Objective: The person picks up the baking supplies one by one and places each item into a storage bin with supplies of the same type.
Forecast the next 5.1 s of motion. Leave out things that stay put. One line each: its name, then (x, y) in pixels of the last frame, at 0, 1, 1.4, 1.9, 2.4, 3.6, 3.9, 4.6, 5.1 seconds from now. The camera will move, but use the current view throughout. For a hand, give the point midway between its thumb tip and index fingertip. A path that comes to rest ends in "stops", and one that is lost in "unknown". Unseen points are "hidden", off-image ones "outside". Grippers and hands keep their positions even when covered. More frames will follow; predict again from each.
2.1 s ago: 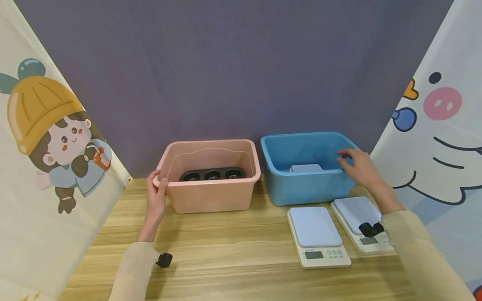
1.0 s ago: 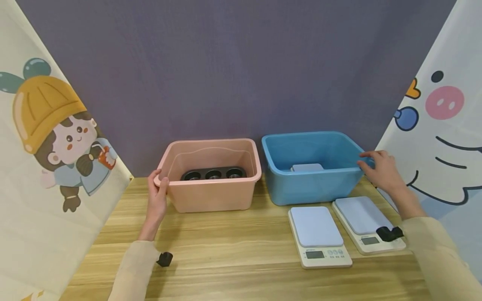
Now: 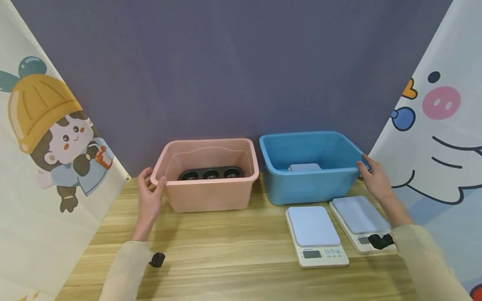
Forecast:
left hand: (157, 173) (190, 191) (211, 195) (232, 200) (248, 205) (283, 212) (291, 212) (297, 216) (295, 218)

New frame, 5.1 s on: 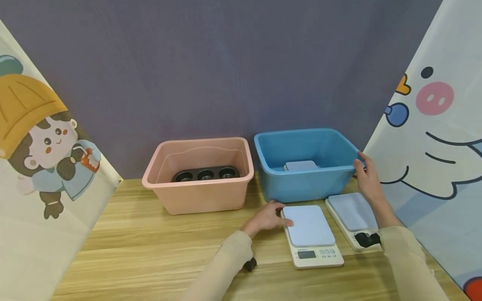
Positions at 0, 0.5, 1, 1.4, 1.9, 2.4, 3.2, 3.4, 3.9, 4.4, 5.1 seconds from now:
white digital kitchen scale: (311, 235) (309, 235) (308, 236) (309, 234) (307, 223) (309, 206) (305, 180) (302, 174) (300, 156) (303, 143) (301, 137)
left hand: (292, 217) (290, 215) (292, 214) (295, 212) (296, 203) (297, 187) (292, 161) (290, 157) (285, 141) (287, 128) (288, 122)

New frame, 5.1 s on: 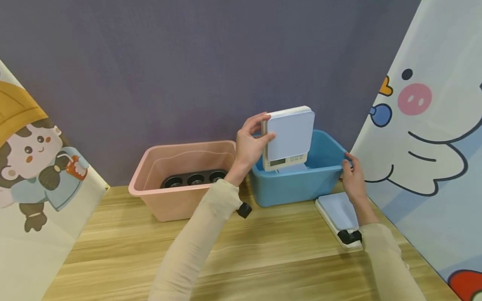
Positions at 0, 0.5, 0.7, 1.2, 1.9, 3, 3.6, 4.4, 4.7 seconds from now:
white digital kitchen scale: (288, 139) (285, 155) (283, 156) (285, 159) (284, 160) (269, 165) stops
left hand: (276, 125) (276, 140) (276, 144) (280, 150) (280, 152) (285, 153) (297, 164) (308, 179) (310, 184)

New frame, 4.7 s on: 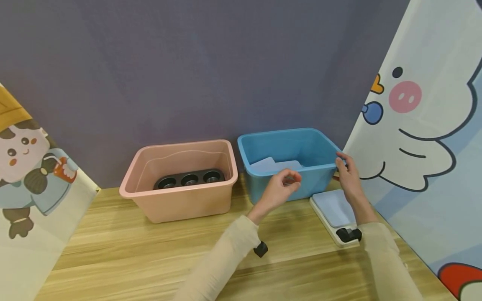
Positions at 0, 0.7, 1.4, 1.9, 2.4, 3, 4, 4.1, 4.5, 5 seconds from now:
white digital kitchen scale: (337, 216) (337, 216) (337, 216) (337, 216) (338, 216) (336, 217) (330, 224) (329, 225) (324, 228) (314, 228)
left hand: (305, 182) (312, 192) (319, 196) (323, 198) (325, 200) (325, 204) (314, 209) (312, 210) (305, 215) (294, 215)

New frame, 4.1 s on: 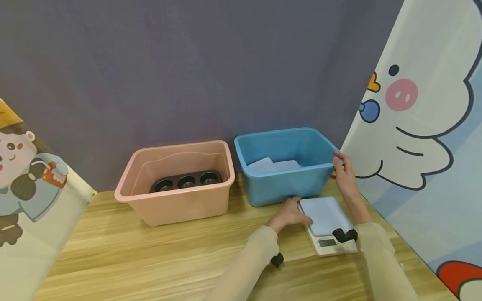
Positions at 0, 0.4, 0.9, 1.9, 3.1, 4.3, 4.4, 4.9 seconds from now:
white digital kitchen scale: (327, 225) (323, 228) (313, 228) (306, 222) (304, 215) (297, 183) (296, 180) (290, 165)
left hand: (311, 210) (303, 215) (292, 216) (289, 209) (289, 202) (279, 169) (279, 166) (274, 151)

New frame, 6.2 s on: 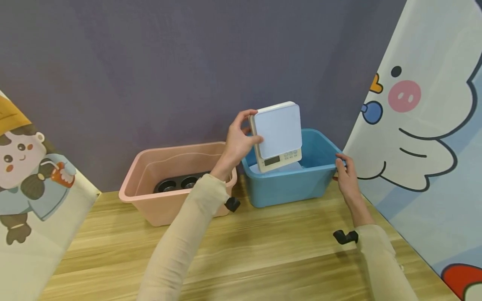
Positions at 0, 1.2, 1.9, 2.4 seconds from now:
white digital kitchen scale: (277, 137) (275, 159) (270, 161) (268, 165)
left hand: (263, 125) (265, 148) stops

